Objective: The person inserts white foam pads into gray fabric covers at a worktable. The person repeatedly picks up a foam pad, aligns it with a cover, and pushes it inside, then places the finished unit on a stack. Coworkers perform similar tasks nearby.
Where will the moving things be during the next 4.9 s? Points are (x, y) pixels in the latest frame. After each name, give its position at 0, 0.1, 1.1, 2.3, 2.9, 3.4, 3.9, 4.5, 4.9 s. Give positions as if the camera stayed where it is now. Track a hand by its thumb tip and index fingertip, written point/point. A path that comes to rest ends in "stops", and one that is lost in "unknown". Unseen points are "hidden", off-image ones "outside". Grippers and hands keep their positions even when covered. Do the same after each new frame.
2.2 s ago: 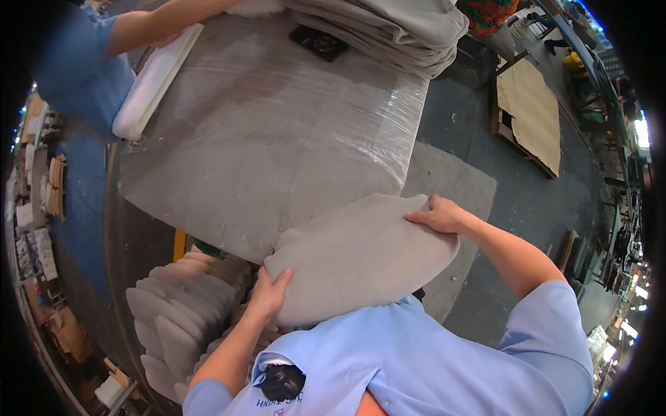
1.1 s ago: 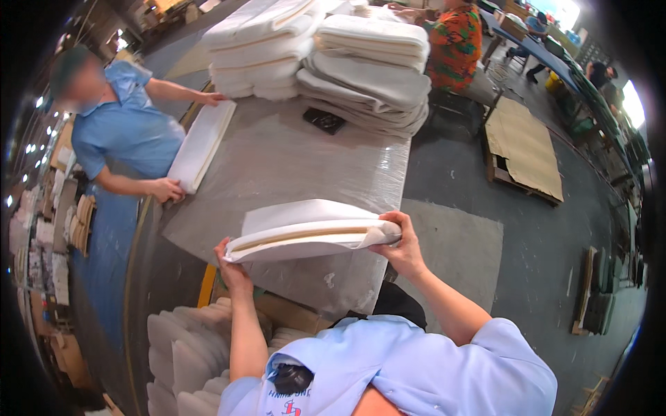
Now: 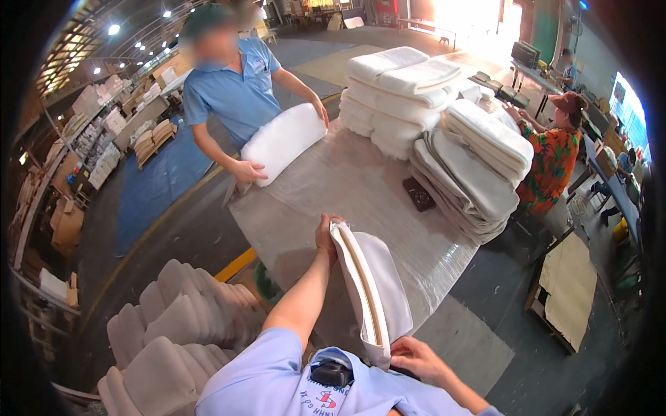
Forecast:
foam pad in gray fabric cover: (369, 291) (368, 292) (372, 278) (362, 283) (371, 278) (360, 289) (349, 268) (341, 262) (348, 273)
left hand: (318, 209)/(337, 214) (320, 209)/(340, 217) (317, 211)/(339, 204) (350, 205)/(360, 224) (350, 251)/(371, 254) (354, 262)/(371, 269) (331, 229)/(346, 239) (316, 212)/(337, 218) (304, 209)/(314, 204)
right hand: (388, 360)/(392, 348) (393, 340)/(393, 340) (339, 221)/(333, 218) (348, 230)/(346, 232) (355, 229)/(354, 234) (342, 235)/(344, 238) (340, 238)/(340, 243) (331, 233)/(329, 235) (319, 174)/(309, 184)

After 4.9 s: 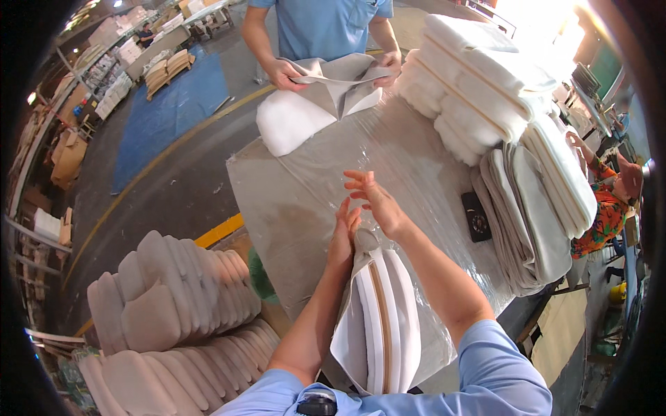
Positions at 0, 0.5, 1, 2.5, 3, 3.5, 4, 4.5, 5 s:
foam pad in gray fabric cover: (377, 315) (380, 315) (383, 318) (391, 326) (395, 322) (394, 324) (398, 320) (398, 321) (396, 328)
left hand: (333, 209)/(348, 197) (347, 201)/(355, 191) (362, 191)/(359, 185) (438, 187)/(437, 184) (352, 195)/(375, 186) (386, 264)/(401, 273) (379, 226)/(393, 243) (387, 223)/(403, 239) (399, 227)/(401, 235)
right hand: (372, 170)/(349, 174) (376, 194)/(357, 182) (375, 199)/(373, 181) (385, 255)/(384, 256) (396, 261)/(396, 265) (417, 277)/(412, 281) (417, 286)/(412, 288) (402, 276)/(396, 278) (424, 298)/(421, 273)

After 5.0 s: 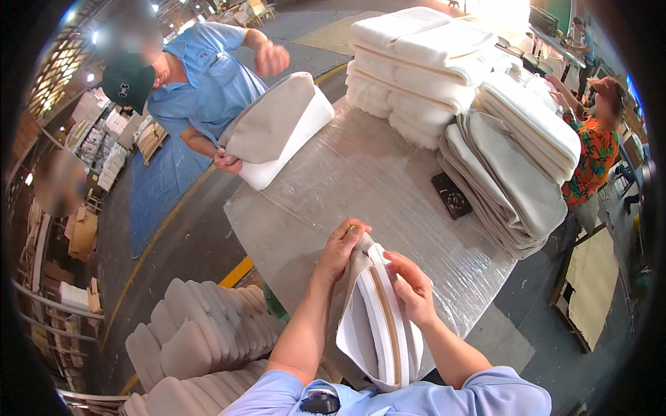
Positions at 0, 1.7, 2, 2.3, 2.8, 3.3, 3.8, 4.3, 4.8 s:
foam pad in gray fabric cover: (379, 314) (390, 328) (386, 327) (392, 317) (395, 312) (402, 310) (402, 310) (406, 316) (396, 307)
left hand: (360, 225)/(368, 231) (343, 396)/(339, 373) (383, 406)/(365, 379) (417, 378)/(383, 351) (362, 262)/(345, 242) (378, 238)/(378, 226) (377, 232)/(376, 227) (373, 239)/(371, 238) (361, 232)/(364, 233)
right hand: (395, 282)/(389, 261) (471, 243)/(447, 251) (433, 212)/(411, 228) (381, 204)/(366, 221) (379, 258)/(379, 232) (390, 229)/(391, 237) (390, 237)/(392, 243) (377, 243)/(382, 245) (401, 194)/(381, 202)

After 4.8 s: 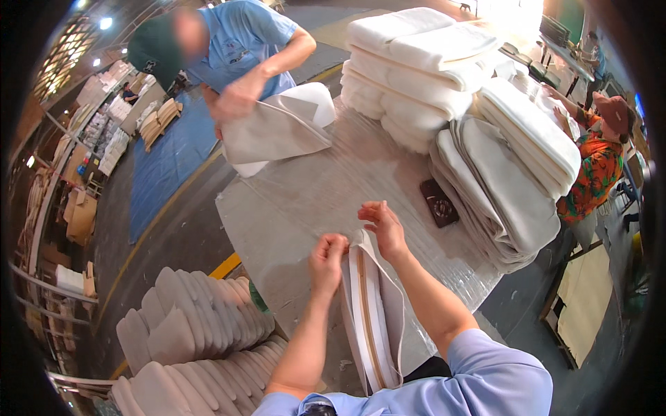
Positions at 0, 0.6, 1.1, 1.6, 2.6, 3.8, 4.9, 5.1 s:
foam pad in gray fabric cover: (370, 312) (373, 311) (369, 311) (364, 306) (351, 313) (353, 342) (374, 357) (370, 354)
left hand: (338, 235)/(342, 236) (351, 204)/(359, 200) (355, 211)/(363, 210) (351, 231)/(366, 222) (340, 241)/(360, 233) (282, 296)/(301, 242) (358, 329)/(350, 336) (354, 349)/(348, 349)
right hand: (383, 199)/(363, 205) (379, 203)/(369, 206) (367, 203)/(365, 195) (374, 198)/(349, 205) (337, 250)/(335, 244) (367, 288)/(335, 238) (425, 341)/(413, 309) (423, 341)/(415, 316)

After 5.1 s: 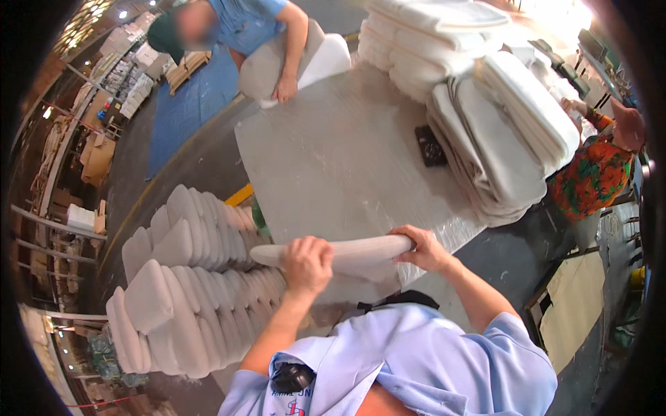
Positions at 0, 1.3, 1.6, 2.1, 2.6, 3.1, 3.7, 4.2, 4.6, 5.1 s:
foam pad in gray fabric cover: (341, 258) (346, 280) (353, 286) (360, 293) (359, 290) (330, 236) (356, 233) (365, 234) (366, 233) (374, 234)
left hand: (327, 245)/(322, 248) (269, 300)/(273, 299) (282, 304)/(286, 308) (292, 293)/(298, 307) (284, 284)/(292, 295) (276, 303)/(289, 286) (343, 280)/(340, 262) (341, 253)/(334, 236) (350, 222)/(349, 227) (376, 214)/(373, 202)
right hand: (394, 260)/(389, 232) (415, 232)/(414, 230) (404, 245)/(414, 256) (396, 235)/(409, 251) (395, 230)/(409, 245) (390, 138)/(370, 156) (364, 175)/(372, 153) (380, 161)/(382, 163) (375, 175)/(373, 188) (373, 184)/(378, 208)

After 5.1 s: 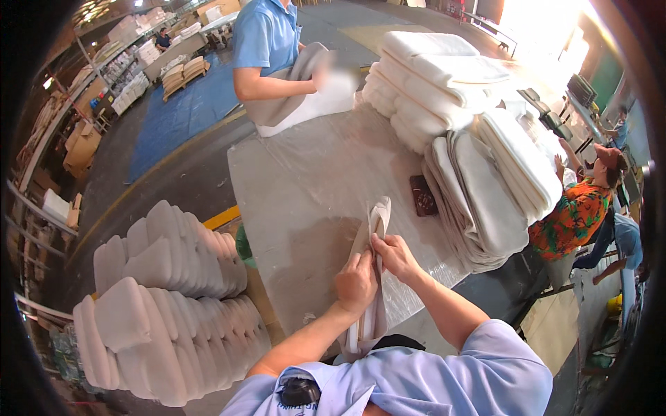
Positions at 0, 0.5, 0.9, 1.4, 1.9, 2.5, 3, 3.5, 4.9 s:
foam pad in gray fabric cover: (369, 279) (371, 282) (350, 284) (360, 299) (361, 301) (359, 307) (343, 316) (331, 287) (342, 321)
left hand: (373, 260)/(371, 249) (335, 282)/(324, 275) (325, 298)/(307, 277) (329, 331)/(318, 308) (308, 322)/(301, 314) (274, 336)/(302, 327) (240, 328)/(268, 323) (263, 251)/(284, 247) (331, 300)/(335, 311)
right hand: (372, 231)/(373, 254) (412, 258)/(404, 270) (394, 278)/(386, 288) (399, 240)/(401, 235) (415, 223)/(404, 235) (422, 228)/(411, 238) (415, 252)/(403, 265) (372, 320)/(356, 277) (416, 244)/(389, 260)

